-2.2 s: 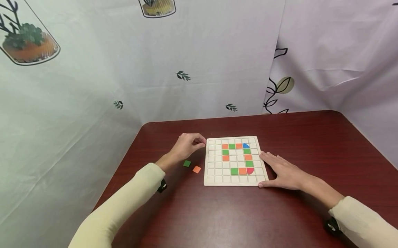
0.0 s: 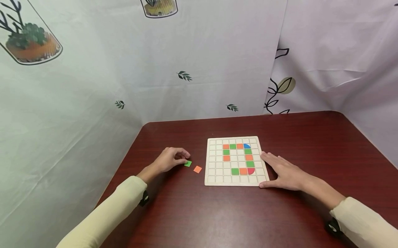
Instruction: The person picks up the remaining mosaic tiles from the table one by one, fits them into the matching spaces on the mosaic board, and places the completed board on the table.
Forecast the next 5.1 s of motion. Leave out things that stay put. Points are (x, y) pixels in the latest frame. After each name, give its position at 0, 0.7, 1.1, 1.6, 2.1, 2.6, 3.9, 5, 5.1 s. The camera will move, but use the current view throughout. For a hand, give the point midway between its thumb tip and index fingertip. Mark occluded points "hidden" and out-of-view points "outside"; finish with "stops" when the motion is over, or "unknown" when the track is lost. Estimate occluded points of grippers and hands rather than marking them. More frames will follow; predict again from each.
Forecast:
green square tile: (188, 163) (188, 164) (188, 164) (189, 164) (188, 164) (187, 164) (191, 160) (207, 157) (210, 158)
left hand: (185, 161) (184, 163) (184, 164) (184, 164) (184, 164) (184, 163) (186, 158) (203, 156) (205, 156)

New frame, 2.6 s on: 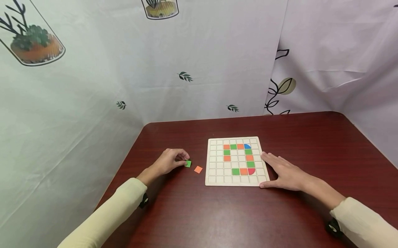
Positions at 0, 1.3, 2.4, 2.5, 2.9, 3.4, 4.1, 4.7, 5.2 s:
green square tile: (188, 164) (191, 160) (208, 157) (210, 158) (217, 161) (226, 163) stops
left hand: (184, 163) (187, 158) (204, 156) (206, 156) (214, 159) (223, 161) stops

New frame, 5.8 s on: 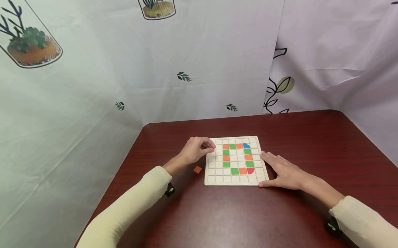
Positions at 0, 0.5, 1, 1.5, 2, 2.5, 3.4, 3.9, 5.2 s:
orange square tile: (198, 169) (198, 169) (198, 169) (198, 169) (198, 169) (198, 169) (197, 170) (197, 170) (203, 162)
left hand: (212, 151) (202, 152) (197, 158) (195, 165) (195, 168) (194, 170) (194, 170) (194, 169) (199, 161)

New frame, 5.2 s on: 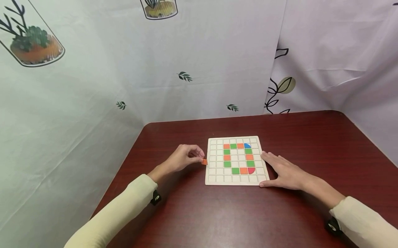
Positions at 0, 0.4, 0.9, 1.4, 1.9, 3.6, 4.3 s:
orange square tile: (204, 162) (209, 161) (219, 163) (226, 167) (228, 169) stops
left hand: (200, 160) (205, 159) (216, 161) (223, 164) (225, 168) (224, 168) (209, 162)

